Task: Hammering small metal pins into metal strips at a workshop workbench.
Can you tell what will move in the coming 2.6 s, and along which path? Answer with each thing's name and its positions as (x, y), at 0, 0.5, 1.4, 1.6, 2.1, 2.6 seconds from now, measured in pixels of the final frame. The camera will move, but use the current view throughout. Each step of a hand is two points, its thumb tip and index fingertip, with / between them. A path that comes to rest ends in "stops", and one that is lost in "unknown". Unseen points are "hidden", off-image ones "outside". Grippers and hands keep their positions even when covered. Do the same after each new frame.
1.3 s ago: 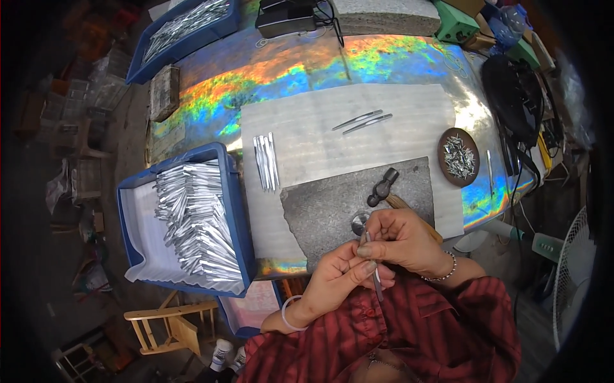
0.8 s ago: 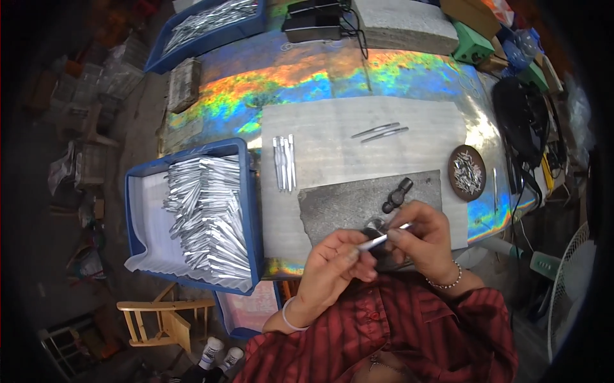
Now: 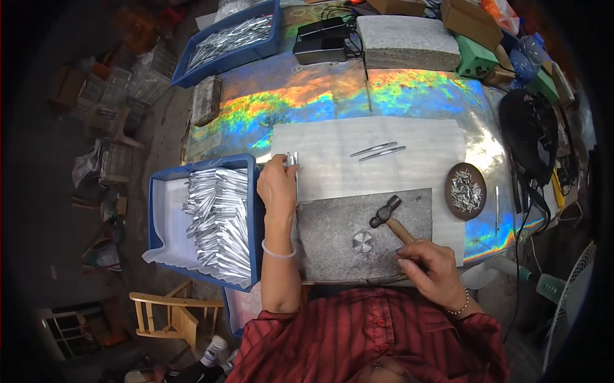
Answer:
wooden-handled hammer: (396, 227) (399, 227) (401, 224) (404, 222) (456, 217) (480, 183)
silver metal strip: (373, 148) (373, 148) (390, 142) (383, 151) (346, 192) (336, 244)
left hand: (294, 167)/(286, 160) (300, 173)/(283, 161) (383, 151)/(376, 140) (380, 152)/(379, 145) (350, 201)/(346, 187) (342, 245)/(340, 238)
right hand: (405, 262)/(406, 253) (410, 252)/(413, 243) (415, 239)/(412, 222) (416, 238)/(414, 220) (445, 226)/(444, 218) (476, 195)/(481, 183)

